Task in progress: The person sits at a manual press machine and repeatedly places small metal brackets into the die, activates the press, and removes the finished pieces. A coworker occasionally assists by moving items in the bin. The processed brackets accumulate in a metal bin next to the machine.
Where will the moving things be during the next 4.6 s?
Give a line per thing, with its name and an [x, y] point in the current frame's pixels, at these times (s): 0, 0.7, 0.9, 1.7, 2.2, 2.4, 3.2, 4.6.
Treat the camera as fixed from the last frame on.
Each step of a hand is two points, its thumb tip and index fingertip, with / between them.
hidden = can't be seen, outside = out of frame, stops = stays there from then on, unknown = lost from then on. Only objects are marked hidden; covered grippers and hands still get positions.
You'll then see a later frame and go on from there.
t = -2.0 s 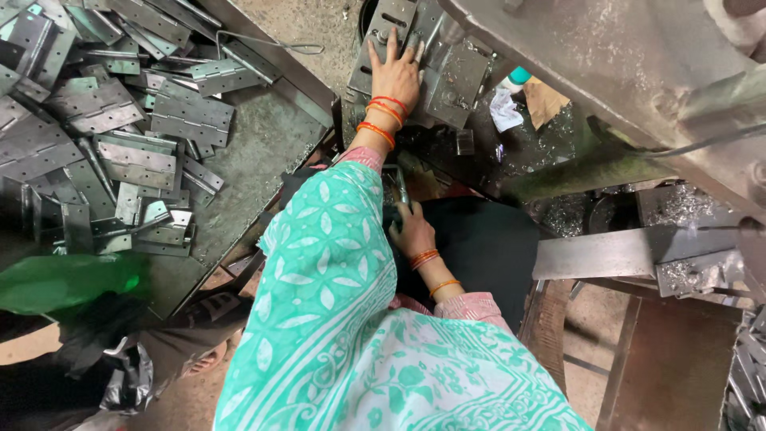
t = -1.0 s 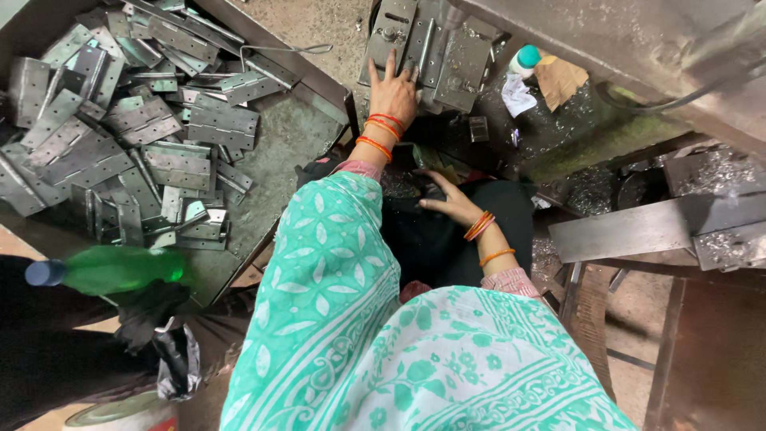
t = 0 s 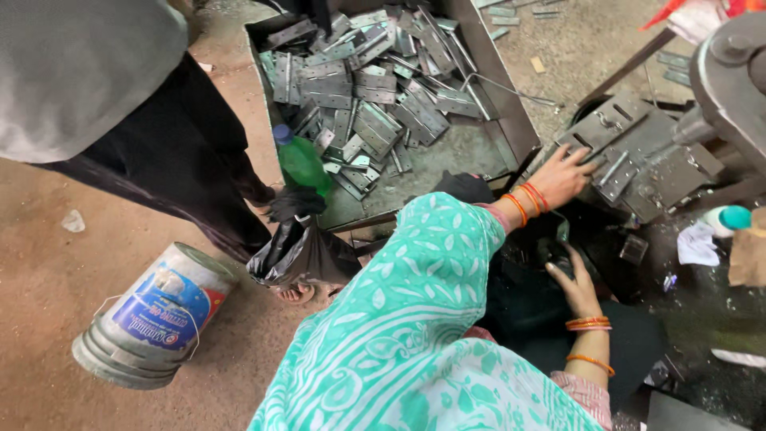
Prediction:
steel hinge with holes: [616, 176] [605, 212] [618, 229] [619, 180] [627, 176] [629, 175] [646, 157] [646, 157]
cloth-wrapped crank handle: [555, 255] [574, 270] [574, 270] [590, 232] [548, 270] [555, 268] [571, 245] [578, 249]
left hand: [585, 188]/[584, 182] [598, 202]/[594, 194] [604, 206]/[602, 200] [588, 206]/[603, 179] [594, 192]/[612, 174] [598, 189]/[608, 176] [608, 180]/[615, 166] [404, 268]/[393, 247]
right hand: [548, 266]/[561, 242] [587, 261]/[611, 242] [619, 261]/[639, 251] [584, 227]/[606, 205] [531, 277]/[546, 260] [533, 275]/[553, 258] [573, 253]/[585, 237] [575, 245]/[588, 229]

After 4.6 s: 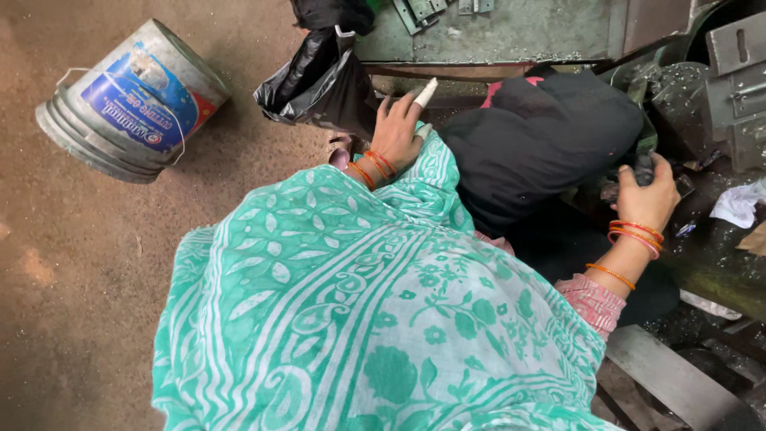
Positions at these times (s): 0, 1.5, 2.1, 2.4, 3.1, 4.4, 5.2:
cloth-wrapped crank handle: [644, 168] [652, 171] [653, 174] [655, 179] [598, 187] [629, 181] [627, 180]
crumpled white paper: [737, 204] [737, 204] [737, 204] [737, 204] hidden [718, 196] [621, 70]
black plastic bag: [316, 91] [334, 106] [340, 114] [328, 122] [312, 83] stops
left hand: [425, 130]/[422, 99] [377, 125]/[352, 103] [381, 143]/[363, 119] [359, 158]/[341, 138] [358, 123]/[340, 81] [601, 174]/[642, 143] [315, 98]/[329, 90]
right hand: [625, 166]/[649, 153] [641, 175]/[663, 155] [642, 178]/[667, 155] [645, 187]/[665, 160] [605, 185]/[611, 175] [682, 204]/[701, 203] [603, 158]/[624, 132]

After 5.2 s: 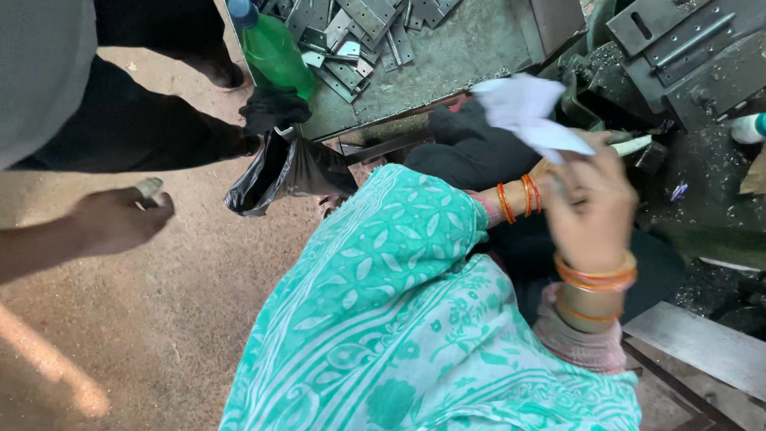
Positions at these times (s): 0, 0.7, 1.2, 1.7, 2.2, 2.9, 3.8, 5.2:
steel hinge with holes: [694, 46] [694, 46] [694, 46] [694, 46] [694, 46] [691, 44] [689, 45] [724, 21]
cloth-wrapped crank handle: [589, 184] [591, 183] [567, 182] [573, 182] [572, 179] [559, 175] [553, 180] [581, 158]
crumpled white paper: [527, 113] [348, 154] [356, 150] [354, 132] [269, 49] stops
left hand: [281, 196]/[291, 186] [271, 124]/[312, 153] [289, 163]/[315, 164] [554, 176]/[571, 152] [581, 136]/[611, 104] [637, 76]/[655, 53] [644, 72]/[661, 45] [582, 180]/[595, 155]
right hand: [553, 180]/[562, 152] [372, 210]/[370, 191] [362, 205]/[362, 186] [371, 200]/[363, 174] [479, 197]/[491, 161] [537, 184]/[568, 155] [537, 185]/[557, 166] [579, 157]/[581, 133]

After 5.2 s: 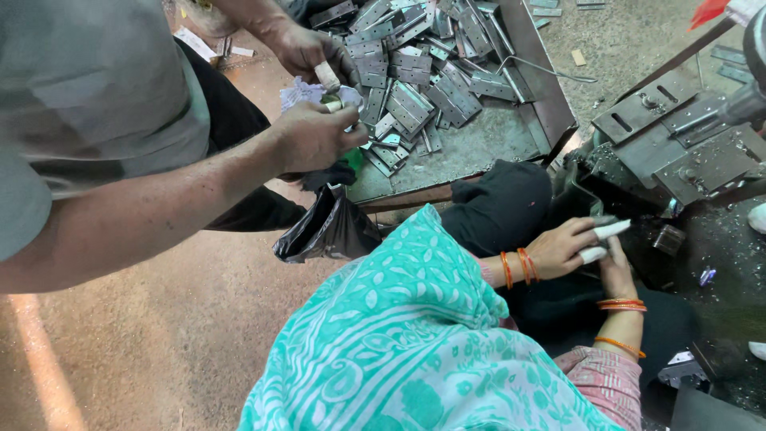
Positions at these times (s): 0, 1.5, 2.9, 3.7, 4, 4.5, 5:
cloth-wrapped crank handle: [598, 239] [588, 240] [583, 244] [594, 253] [592, 249] [594, 253] [592, 257]
left hand: [599, 256]/[609, 233] [549, 278]/[570, 282] [463, 179]/[457, 164] [418, 172]/[407, 149] [402, 118]/[378, 93] [381, 114]/[348, 106] [370, 116]/[348, 101]
right hand: [596, 238]/[595, 217] [591, 241]/[596, 215] [588, 248]/[595, 221] [604, 259]/[606, 227] [602, 251]/[601, 224] [604, 255]/[604, 232] [599, 257]/[599, 231]

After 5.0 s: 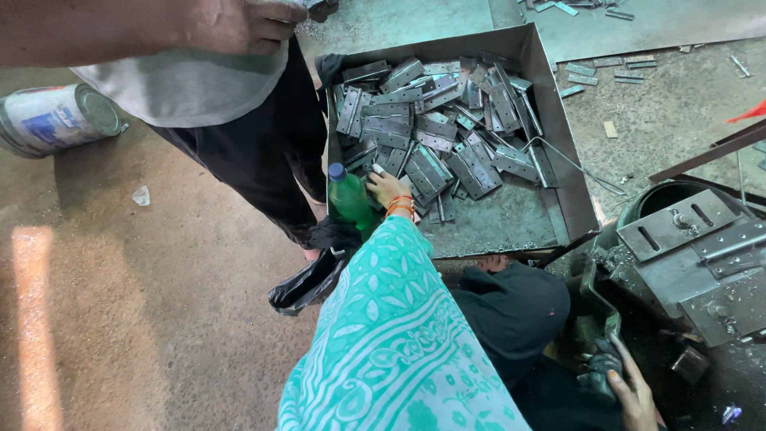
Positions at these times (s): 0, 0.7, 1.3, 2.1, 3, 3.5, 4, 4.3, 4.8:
cloth-wrapped crank handle: [602, 365] [606, 376] [594, 382] [605, 377] [602, 382] [604, 376] stops
left hand: [388, 176]/[368, 160] [441, 217]/[424, 192] [459, 209]/[450, 183] [414, 199]/[389, 182] [502, 247]/[489, 233] [449, 235]/[448, 217] [442, 231]/[453, 213] [439, 223]/[451, 210] [452, 221]/[466, 213]
right hand: [610, 369]/[613, 337] [590, 365]/[600, 336] [565, 355]/[582, 328] [574, 379]/[591, 345] [606, 384]/[610, 347] [606, 377]/[610, 341] [608, 369]/[609, 336] [611, 365]/[612, 333] [608, 374]/[610, 338]

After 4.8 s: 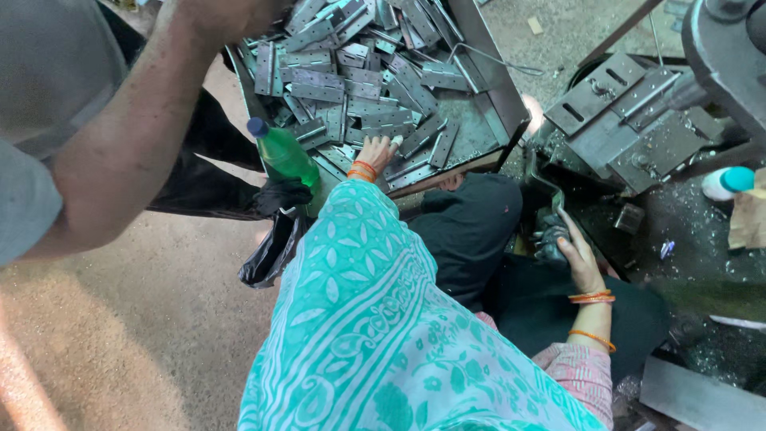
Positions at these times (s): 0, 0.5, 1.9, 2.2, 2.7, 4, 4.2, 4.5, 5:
folded steel hinge: [408, 168] [408, 168] [415, 163] [413, 163] [409, 168] [424, 151] [442, 153] [461, 153] [529, 161]
left hand: [394, 146]/[406, 133] [390, 157]/[394, 133] [404, 164]/[408, 146] [405, 158]/[407, 143] [410, 176]/[403, 153] [427, 157]/[411, 132] [443, 153]/[431, 126] [457, 159]/[450, 131] [516, 166]/[513, 134]
right hand: [561, 242]/[558, 211] [556, 248]/[556, 217] [561, 230]/[560, 208] [597, 222]/[595, 197] [673, 322]/[647, 198] [523, 264]/[556, 244] [532, 261]/[595, 244] outside [530, 302]/[528, 285]

